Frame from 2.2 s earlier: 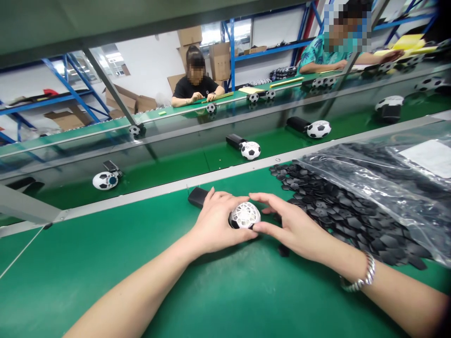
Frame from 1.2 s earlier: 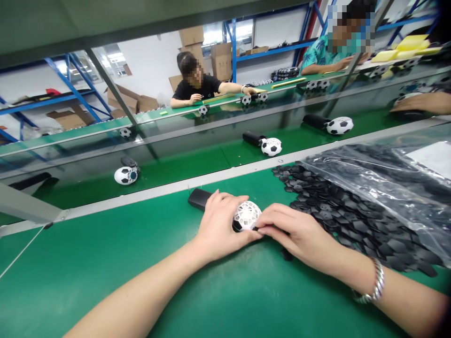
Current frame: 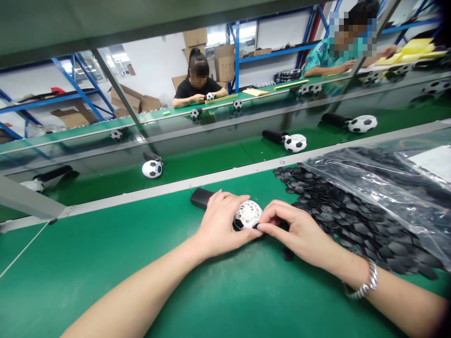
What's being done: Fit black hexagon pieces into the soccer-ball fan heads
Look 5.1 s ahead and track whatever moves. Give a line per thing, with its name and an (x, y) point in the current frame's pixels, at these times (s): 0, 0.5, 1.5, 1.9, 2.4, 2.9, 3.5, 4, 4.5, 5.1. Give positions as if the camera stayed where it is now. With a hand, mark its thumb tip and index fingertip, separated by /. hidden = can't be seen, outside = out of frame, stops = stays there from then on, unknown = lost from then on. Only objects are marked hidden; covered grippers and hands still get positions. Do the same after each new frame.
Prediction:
soccer-ball handheld fan: (247, 215) (249, 217) (249, 222) (249, 222) (245, 224) (245, 224) (245, 218) (241, 214) (251, 216) (243, 217)
black plastic patch: hidden hidden (279, 221) (275, 246) (275, 246) (275, 246) (275, 246) (275, 246) (275, 246) hidden
black plastic patch: hidden hidden (267, 223) (267, 223) (263, 223) (254, 229) (250, 225) hidden hidden hidden
black plastic patch: hidden hidden hidden hidden hidden hidden (267, 220) (263, 213) (259, 218) (252, 226)
left hand: (263, 236)/(253, 200) (259, 229)/(256, 202) (250, 242)/(263, 207) (253, 243)/(262, 209) (250, 241)/(261, 214) (260, 240)/(262, 213) (249, 235)/(255, 207) (240, 226)/(243, 204) (248, 223)/(250, 206) (253, 240)/(258, 210)
right hand: (261, 224)/(263, 229) (257, 222)/(257, 211) (273, 211)/(268, 214) (273, 211)/(264, 207) (267, 222)/(263, 224) (257, 226)/(261, 230) (268, 220)/(265, 215) (265, 219)/(260, 215) (260, 218)/(253, 218) (256, 221)/(258, 224)

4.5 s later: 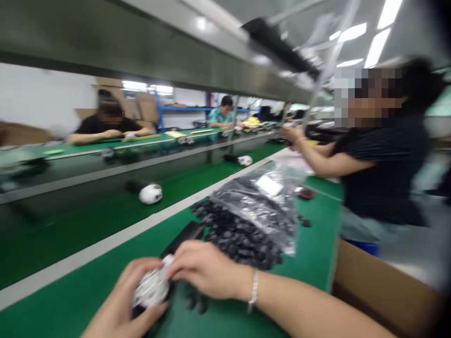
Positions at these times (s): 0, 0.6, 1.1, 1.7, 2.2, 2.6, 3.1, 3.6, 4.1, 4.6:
soccer-ball handheld fan: (151, 288) (129, 304) (130, 302) (131, 303) (130, 301) (130, 300) (115, 230) (106, 217) stops
soccer-ball handheld fan: outside outside outside outside outside outside outside (38, 223) (38, 256) (100, 325)
black plastic patch: (170, 279) (161, 297) (162, 301) (164, 297) (165, 296) (162, 294) hidden hidden hidden hidden
left hand: (161, 291)/(165, 264) (164, 317)/(168, 269) (168, 315)/(168, 265) (165, 312)/(169, 266) (168, 309)/(169, 265) (167, 305)/(169, 264) (138, 237)/(131, 219) (71, 218)/(25, 214) (67, 258)/(45, 221) outside/(118, 289)
right hand: (170, 279)/(164, 283) (165, 287)/(167, 290) (164, 293)/(168, 302) (167, 290)/(174, 291) (170, 287)/(169, 290) (166, 285)/(168, 286) unknown

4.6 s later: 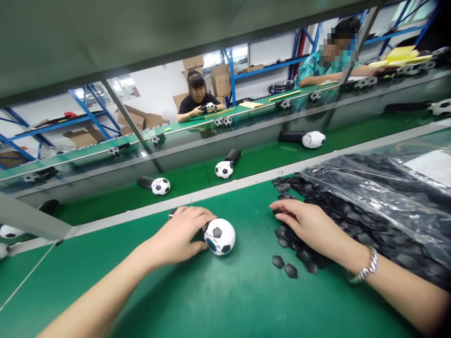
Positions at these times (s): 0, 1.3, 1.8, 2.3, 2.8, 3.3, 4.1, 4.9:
soccer-ball handheld fan: (220, 237) (238, 231) (239, 232) (244, 233) (245, 235) (244, 235) (244, 234) (246, 238)
black plastic patch: (276, 212) (252, 240) (252, 239) (246, 240) (241, 241) (241, 241) (240, 240) (237, 242)
black plastic patch: hidden hidden hidden (274, 251) (275, 255) (262, 244) (257, 241) (254, 243)
left hand: (205, 243)/(220, 222) (259, 250)/(248, 209) (257, 248)/(249, 212) (231, 237)/(252, 213) (228, 232)/(255, 216) (254, 256)/(256, 215) (261, 249)/(254, 217) (258, 252)/(255, 219)
right hand: (279, 213)/(271, 209) (255, 239)/(259, 241) (257, 233)/(252, 217) (278, 233)/(275, 234) (276, 246)/(280, 251) (265, 240)/(261, 245) (260, 237)/(265, 242) (259, 236)/(250, 220)

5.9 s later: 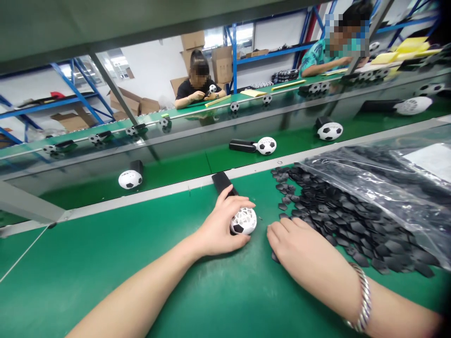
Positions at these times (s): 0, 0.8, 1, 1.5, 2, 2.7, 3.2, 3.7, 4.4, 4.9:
black plastic patch: hidden (266, 222) (264, 231) (268, 215) (253, 232) (252, 232) (247, 231) hidden hidden hidden
black plastic patch: hidden hidden hidden hidden hidden hidden (280, 216) (258, 222) (254, 231) (256, 230)
left hand: (247, 237)/(258, 209) (261, 236)/(261, 217) (262, 232)/(266, 233) (261, 227)/(264, 212) (247, 244)/(255, 207) (257, 242)/(259, 211) (256, 244)/(256, 209) (246, 241)/(257, 213) (257, 242)/(257, 212) (254, 236)/(261, 219)
right hand: (279, 242)/(275, 244) (269, 223)/(269, 229) (271, 232)/(268, 238) (270, 215)/(267, 215) (265, 227)/(252, 233) (256, 226)/(254, 215) (283, 217)/(282, 219) (270, 223)/(257, 226) (262, 226)/(255, 231) (259, 225)/(265, 232)

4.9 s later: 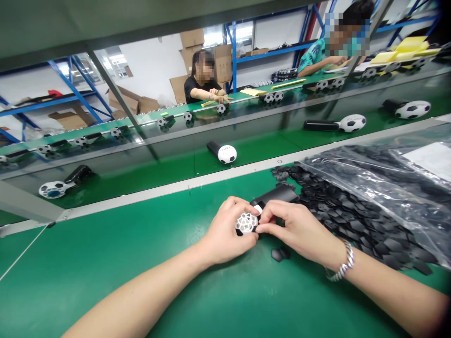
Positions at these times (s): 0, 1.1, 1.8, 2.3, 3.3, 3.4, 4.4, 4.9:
soccer-ball handheld fan: (247, 223) (173, 153) stops
soccer-ball handheld fan: (227, 154) (227, 154) (243, 187) (240, 207) (244, 211) (245, 210) (245, 210) (250, 220)
black plastic patch: hidden hidden (273, 196) (271, 204) (250, 227) (250, 227) (247, 222) (240, 228)
left hand: (254, 236)/(261, 219) (228, 158)/(238, 141) (230, 208)/(234, 189) (234, 226)/(234, 200) (253, 233)/(247, 190) (255, 230)/(249, 191) (252, 226)/(250, 197) (229, 222)/(255, 202)
right hand: (259, 225)/(265, 231) (294, 196)/(290, 202) (276, 198)/(269, 200) (272, 205)/(263, 203) (262, 228)/(249, 230) (257, 227)/(247, 230) (250, 218)/(247, 201) (282, 210)/(277, 209)

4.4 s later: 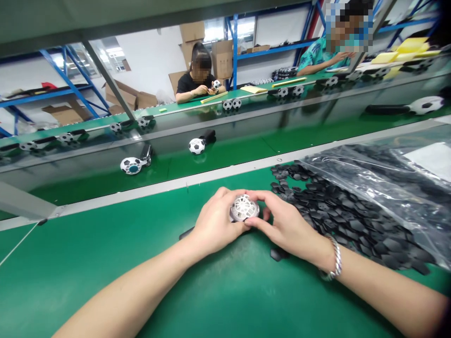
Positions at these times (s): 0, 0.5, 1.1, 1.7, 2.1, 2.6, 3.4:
soccer-ball handheld fan: (245, 208) (248, 219) (244, 216) (244, 218) (243, 218) (244, 215) (246, 227)
black plastic patch: (246, 221) (238, 227) (234, 223) (233, 226) (233, 226) (232, 224) hidden
black plastic patch: hidden (281, 208) (270, 213) (256, 231) (252, 230) (250, 224) hidden
left hand: (251, 225)/(250, 195) (228, 220)/(254, 201) (224, 217)/(251, 198) (261, 242)/(249, 198) (261, 241)/(248, 200) (257, 236)/(252, 204) (246, 247)/(261, 218)
right hand: (250, 217)/(246, 199) (281, 209)/(277, 208) (272, 211)/(262, 211) (262, 224)/(254, 230) (258, 225)/(250, 230) (251, 222)/(246, 206) (280, 201)/(273, 201)

